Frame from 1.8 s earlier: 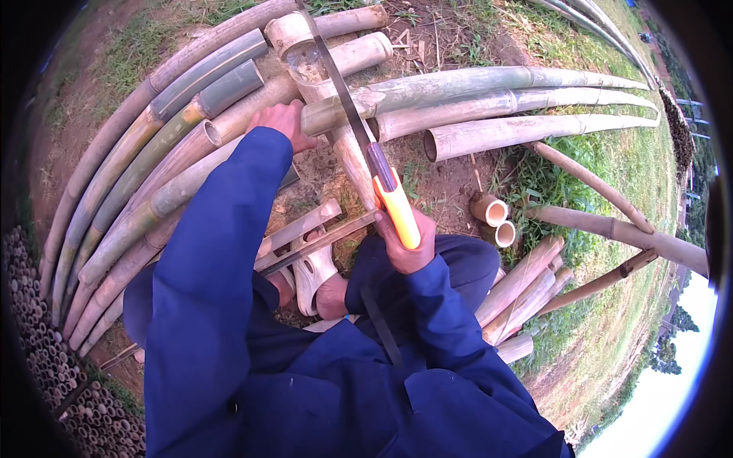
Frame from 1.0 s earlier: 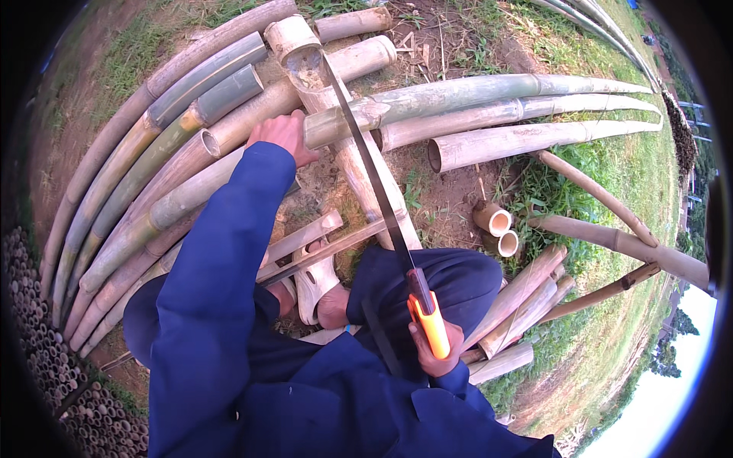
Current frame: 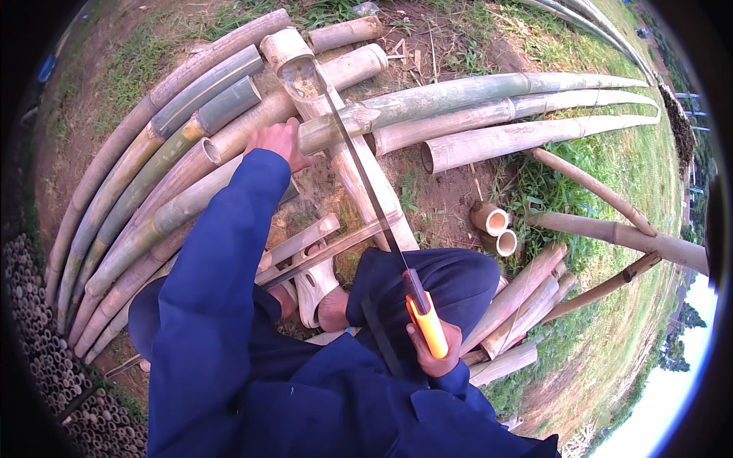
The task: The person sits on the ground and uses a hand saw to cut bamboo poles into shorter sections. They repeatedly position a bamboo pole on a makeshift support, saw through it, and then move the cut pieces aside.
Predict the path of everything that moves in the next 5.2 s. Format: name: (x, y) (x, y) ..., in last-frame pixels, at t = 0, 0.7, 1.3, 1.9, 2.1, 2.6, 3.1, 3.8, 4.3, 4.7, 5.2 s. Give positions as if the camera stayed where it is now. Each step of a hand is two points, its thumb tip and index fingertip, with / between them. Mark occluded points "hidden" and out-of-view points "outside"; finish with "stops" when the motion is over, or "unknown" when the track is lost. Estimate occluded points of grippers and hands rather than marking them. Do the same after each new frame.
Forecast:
hand saw with orange handle: (391, 240) (364, 159) (360, 175) (326, 190) (324, 184) (363, 250) (351, 255) (336, 246) (333, 244) (346, 247) (356, 272)
long green bamboo pole: (392, 108) (396, 111) (400, 116) (378, 117) (381, 114) (424, 98) (419, 99) (462, 86) (452, 84) (438, 91) (392, 107)
left hand: (307, 157)/(289, 132) (312, 159)/(295, 134) (304, 174)/(286, 146) (282, 177)/(267, 146) (282, 174)/(264, 148) (287, 169)/(265, 141) (279, 170)/(257, 139) (262, 159)/(246, 128) (261, 159)/(244, 128) (268, 161)/(252, 135) (273, 168)/(255, 142)
right hand: (407, 310)/(411, 293) (376, 241)/(378, 228) (375, 249)/(379, 244) (330, 251)/(335, 242) (335, 249)/(340, 247) (369, 298)/(372, 288) (357, 306)/(359, 294) (339, 299)/(342, 286) (331, 302)/(340, 290) (344, 305)/(352, 289) (366, 339)/(372, 326)

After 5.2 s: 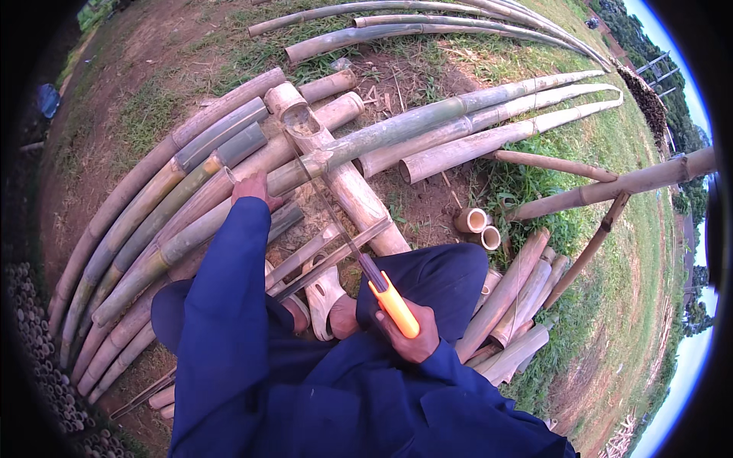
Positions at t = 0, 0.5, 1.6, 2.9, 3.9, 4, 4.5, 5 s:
hand saw with orange handle: (359, 254) (359, 254) (355, 237) (363, 257) (360, 248) (363, 253) (369, 265) (370, 270)
long green bamboo pole: (369, 139) (360, 143) stops
right hand: (376, 313)/(380, 302) (383, 313)/(383, 294) (374, 292)/(375, 278) (392, 326)/(391, 303) (389, 315)/(389, 291) (389, 313)/(389, 292) (394, 326)/(393, 305) (400, 335)/(398, 312)

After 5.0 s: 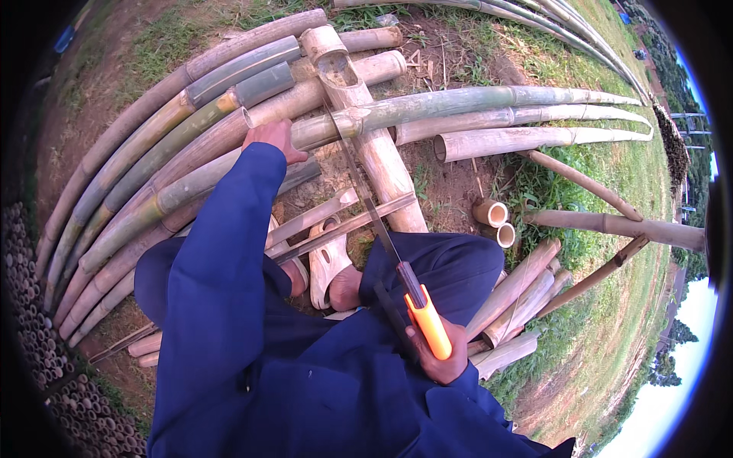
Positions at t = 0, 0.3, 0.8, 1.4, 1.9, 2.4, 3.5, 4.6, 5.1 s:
hand saw with orange handle: (391, 250) (374, 198) (375, 204) (386, 229) (395, 246) (401, 256) (400, 250) (381, 212) (384, 221)
right hand: (408, 326)/(412, 301) (380, 260)/(384, 249) (382, 265)/(386, 254) (399, 304)/(403, 283) (415, 320)/(419, 306) (415, 330)/(420, 320) (419, 320)/(424, 312) (391, 273)/(393, 260) (398, 286)/(399, 269)

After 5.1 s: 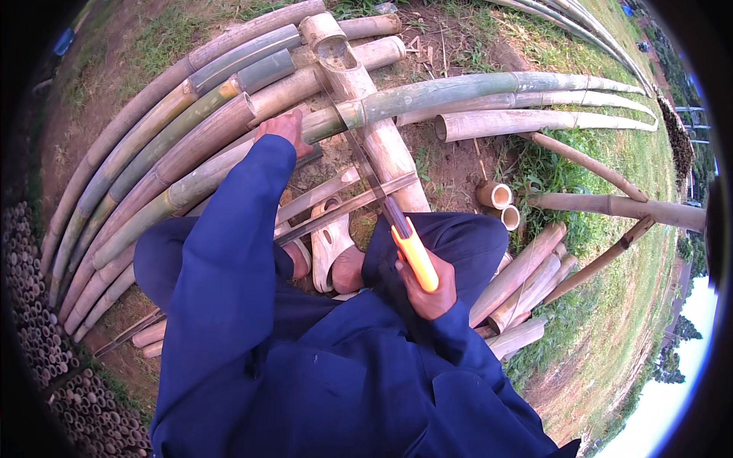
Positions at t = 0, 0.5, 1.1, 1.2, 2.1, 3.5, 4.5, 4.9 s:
hand saw with orange handle: (384, 200) (386, 208) (397, 235) (383, 205) (397, 224) (394, 216) (378, 181) (383, 185)
long green bamboo pole: (399, 101) (397, 101) (399, 103) (399, 103) (401, 102) (407, 103) (413, 102) (415, 103)
right hand: (399, 266)/(400, 249) (403, 272)/(403, 258) (414, 301)/(416, 284) (399, 269)/(400, 255) (419, 297)/(421, 279) (412, 283)/(412, 268) (393, 240)/(397, 236) (401, 250)/(406, 247)

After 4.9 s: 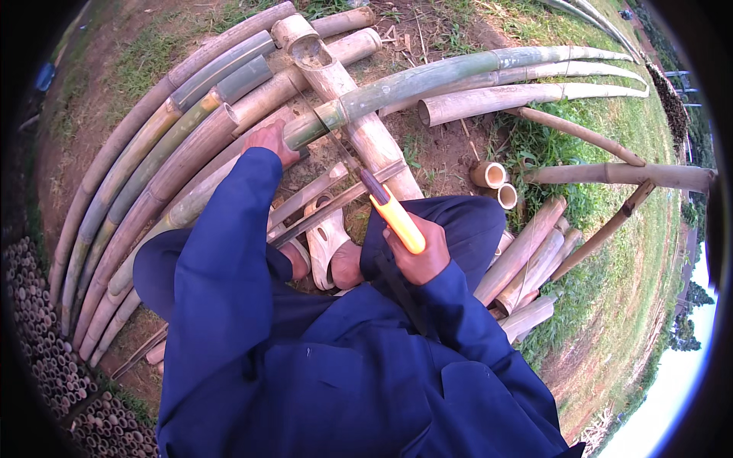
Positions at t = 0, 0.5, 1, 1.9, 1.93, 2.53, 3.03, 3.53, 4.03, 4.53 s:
hand saw with orange handle: (364, 175) (365, 181) (385, 224) (395, 219) (397, 218) (429, 121) (279, 119) (268, 122) (269, 102) (270, 121)
long green bamboo pole: (389, 90) (389, 85) (398, 83) (447, 74) stops
short green bamboo section: hidden hidden hidden (157, 240) (155, 241) (100, 207) (109, 290) (156, 279) (124, 295) (139, 267)
left hand: (293, 154)/(278, 131) (291, 154)/(276, 132) (290, 157)/(277, 129) (253, 170)/(237, 138) (249, 171)/(233, 138) (170, 163)/(143, 126) (192, 196)/(178, 155) (238, 198)/(233, 182) (216, 199)/(187, 190) (147, 243)/(162, 236)
right hand: (391, 237)/(395, 234) (396, 250)/(395, 238) (419, 293)/(422, 283) (455, 299)/(453, 285) (460, 299)/(458, 283) (427, 200)/(434, 190) (317, 181)/(319, 172) (289, 196)/(267, 173) (274, 170)/(255, 157) (318, 134)/(286, 117)

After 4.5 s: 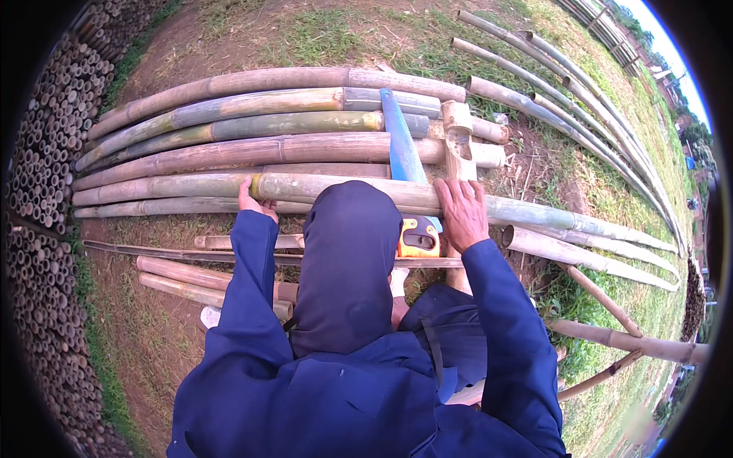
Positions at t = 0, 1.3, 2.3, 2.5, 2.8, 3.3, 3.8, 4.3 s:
hand saw with orange handle: (407, 166) (407, 166) (400, 168) (399, 166) (394, 170) (399, 177) (400, 179) (417, 177)
short green bamboo section: (286, 188) (523, 405) (459, 454) (455, 452) (463, 448) (558, 414) stops
left hand: (245, 174)/(255, 180) (493, 397)/(499, 377) (408, 191)/(405, 181) (396, 186)/(392, 177) (390, 187)/(383, 174) (383, 205)/(367, 196) (389, 199)/(375, 200) (410, 215)/(399, 212)
right hand: (449, 209)/(440, 182) (432, 426)/(450, 434) (418, 444)/(425, 457) (422, 443)/(426, 453) (431, 444)/(435, 456) (497, 358)/(513, 352) (421, 266)/(432, 248) (413, 274)/(430, 249)

